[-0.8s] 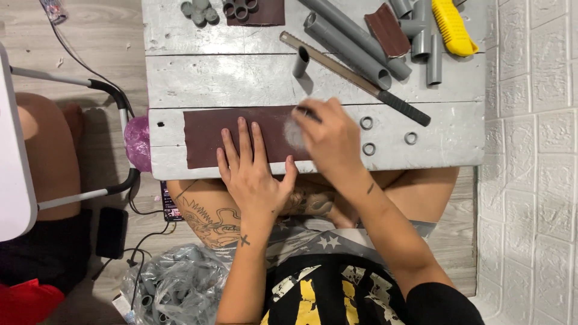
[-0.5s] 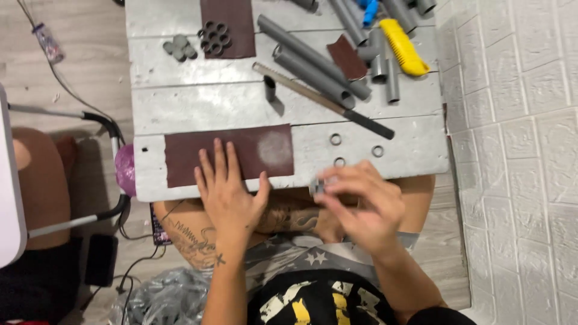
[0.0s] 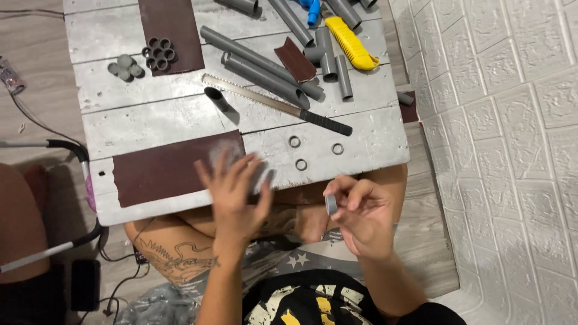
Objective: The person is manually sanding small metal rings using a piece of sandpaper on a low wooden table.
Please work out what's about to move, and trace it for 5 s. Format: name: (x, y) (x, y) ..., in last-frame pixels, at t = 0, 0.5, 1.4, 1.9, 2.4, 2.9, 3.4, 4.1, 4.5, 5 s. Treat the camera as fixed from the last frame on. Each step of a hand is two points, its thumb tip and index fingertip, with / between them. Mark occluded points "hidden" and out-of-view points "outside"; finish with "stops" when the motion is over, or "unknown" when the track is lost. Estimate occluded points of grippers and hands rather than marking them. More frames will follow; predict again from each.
small gray ring: (331, 205) (317, 163) (308, 158) (309, 160) (307, 160) (246, 169) (244, 171) (251, 156) (245, 154) (253, 159)
left hand: (267, 176)/(263, 158) (300, 168)/(298, 142) (293, 164)/(290, 144) (271, 169)/(270, 155) (233, 179)/(199, 156) (240, 183)/(207, 157) (241, 183)/(210, 159) stops
right hand: (328, 215)/(351, 213) (316, 166)/(312, 154) (308, 163)/(303, 160) (309, 166)/(305, 153) (304, 165)/(300, 156) (252, 177)/(241, 171) (248, 176)/(237, 173) (252, 162)/(243, 160) (246, 159)/(237, 159) (252, 165)/(243, 163)

